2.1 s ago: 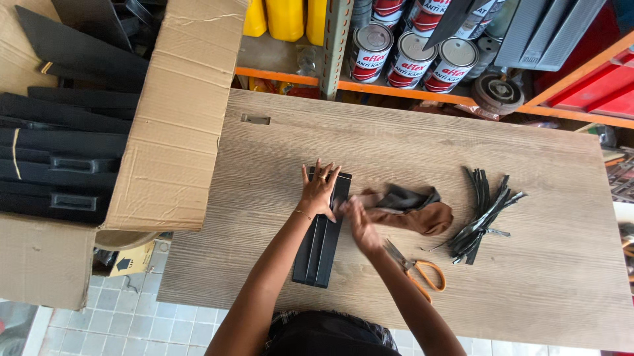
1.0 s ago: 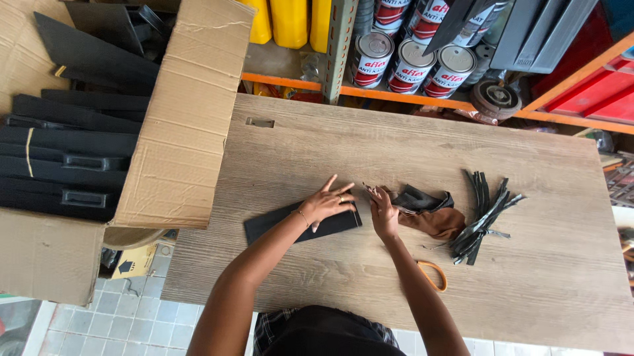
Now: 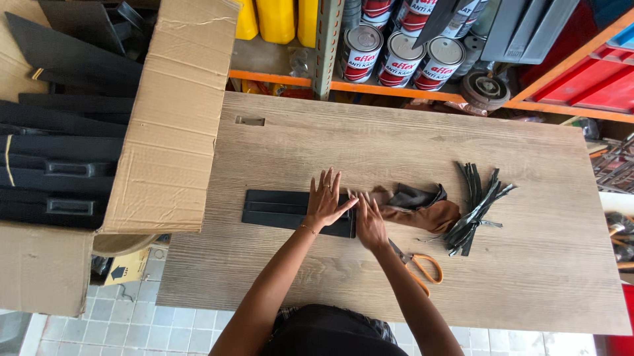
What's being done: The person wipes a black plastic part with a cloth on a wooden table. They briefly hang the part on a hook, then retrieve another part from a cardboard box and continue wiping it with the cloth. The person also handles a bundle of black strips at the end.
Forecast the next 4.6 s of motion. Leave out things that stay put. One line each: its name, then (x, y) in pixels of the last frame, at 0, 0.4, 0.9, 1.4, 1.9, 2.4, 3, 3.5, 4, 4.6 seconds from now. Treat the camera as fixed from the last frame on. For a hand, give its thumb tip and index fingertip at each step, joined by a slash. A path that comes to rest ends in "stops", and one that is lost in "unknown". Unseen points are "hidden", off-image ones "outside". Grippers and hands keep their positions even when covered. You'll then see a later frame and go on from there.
black ribbed plastic part: (299, 213) (299, 212) (300, 212) (299, 213) (299, 212) (299, 213) (298, 214) (318, 206) (319, 206) (338, 214)
left hand: (358, 200)/(339, 172) (355, 195)/(333, 171) (355, 194)/(332, 173) (355, 193)/(332, 173) (354, 194)/(331, 174) (357, 196)/(334, 174) (352, 209)/(348, 178) (356, 231)/(381, 217) (355, 239)/(340, 188) (337, 265)/(366, 219)
right hand: (357, 216)/(357, 195) (360, 215)/(358, 193) (361, 243)/(361, 228) (360, 202)/(363, 189) (360, 238)/(353, 219) (364, 238)/(359, 214) (368, 198)/(371, 184) (379, 209)/(383, 199) (379, 220)/(376, 211) (349, 246)/(345, 237)

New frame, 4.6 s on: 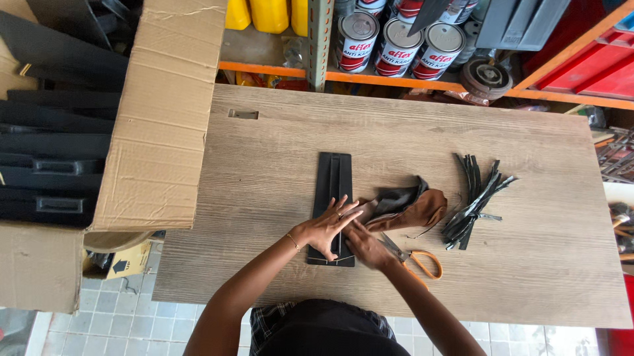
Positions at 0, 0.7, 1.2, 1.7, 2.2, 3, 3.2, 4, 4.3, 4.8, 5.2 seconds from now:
brown and black cloth: (406, 208) (402, 199) (402, 190) (397, 184) (394, 190) (391, 181) (391, 183) (393, 182) (386, 182) (385, 180) (383, 185)
left hand: (332, 260)/(361, 213) (334, 259)/(339, 206) (344, 251)/(343, 209) (342, 253)/(339, 203) (344, 251)/(338, 202) (342, 251)/(337, 198) stops
right hand: (345, 241)/(340, 231) (350, 216)/(345, 200) (342, 178)/(336, 161) (348, 164)/(337, 151) (339, 198)/(331, 186) (343, 197)/(329, 180) (348, 206)/(333, 190) (336, 168)/(339, 163) (336, 195)/(328, 183) (340, 169)/(329, 153) (340, 202)/(326, 187)

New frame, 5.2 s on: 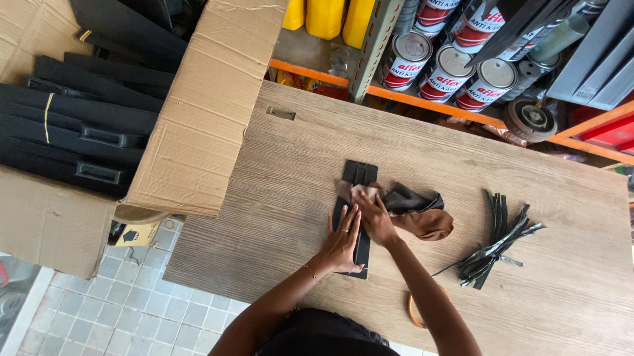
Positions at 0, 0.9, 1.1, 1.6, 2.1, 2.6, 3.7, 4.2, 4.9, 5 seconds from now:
brown and black cloth: (408, 211) (409, 202) (416, 210) (426, 236) (423, 221) (416, 208) (429, 218) (427, 215) (410, 199) (410, 199)
right hand: (362, 219)/(351, 201) (351, 181)/(359, 159) (360, 182)/(373, 162) (366, 224)/(368, 204) (375, 196)/(375, 176) (369, 187)/(367, 166) (381, 186)/(391, 172) (374, 181)/(385, 166) (352, 194)/(347, 182) (355, 199)/(347, 191)

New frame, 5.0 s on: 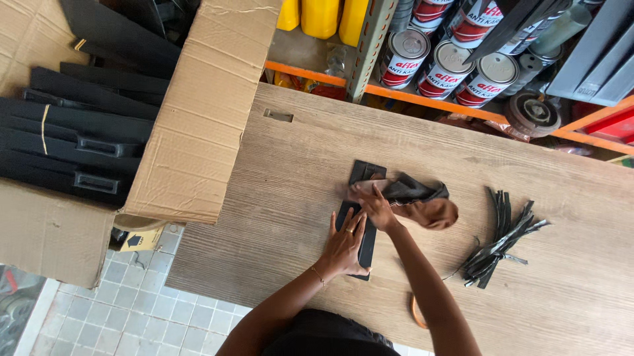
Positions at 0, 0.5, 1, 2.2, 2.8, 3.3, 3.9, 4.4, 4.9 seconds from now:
black ribbed plastic part: (358, 220) (359, 222) (362, 222) (395, 232) stops
brown and black cloth: (411, 200) (421, 201) (437, 236) (490, 245) stops
tied bundle of black strips: (499, 242) (499, 242) (499, 242) (499, 242) (507, 242) (537, 258) (551, 270) (556, 272) (566, 277)
left hand: (367, 271)/(366, 214) (367, 271)/(365, 215) (369, 266)/(367, 214) (444, 291)/(460, 272) (431, 278)/(444, 260) (504, 276)/(498, 267) (511, 283)/(503, 273) (504, 281)/(497, 273) (504, 283)/(498, 272)
right hand: (356, 200)/(347, 192) (360, 187)/(366, 166) (367, 221)/(373, 200) (473, 292)/(476, 287) (482, 253)/(487, 257) (481, 269)/(482, 266) (499, 283)/(498, 281) (501, 285)/(500, 284) (504, 289)/(504, 286)

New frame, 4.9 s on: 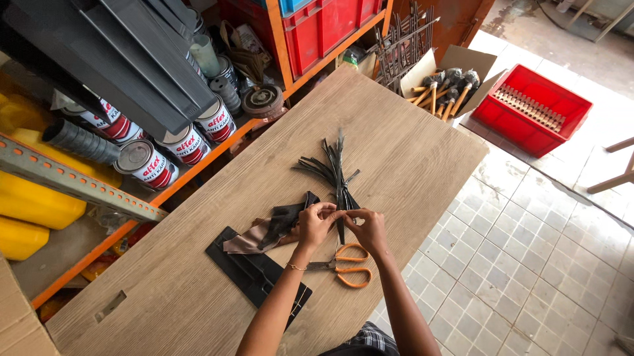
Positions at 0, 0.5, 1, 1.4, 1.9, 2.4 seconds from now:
single thin black strip: hidden hidden (374, 199) (380, 199) (404, 202) (402, 180)
left hand: (344, 211)/(337, 208) (348, 214)/(342, 212) (338, 219)/(334, 215) (316, 210)/(312, 209) (314, 202)/(311, 203) (360, 213)/(345, 178)
right hand: (343, 217)/(342, 214) (357, 210)/(358, 207) (376, 205)/(374, 204) (401, 203)/(397, 201) (448, 213)/(442, 209) (403, 212)/(399, 211)

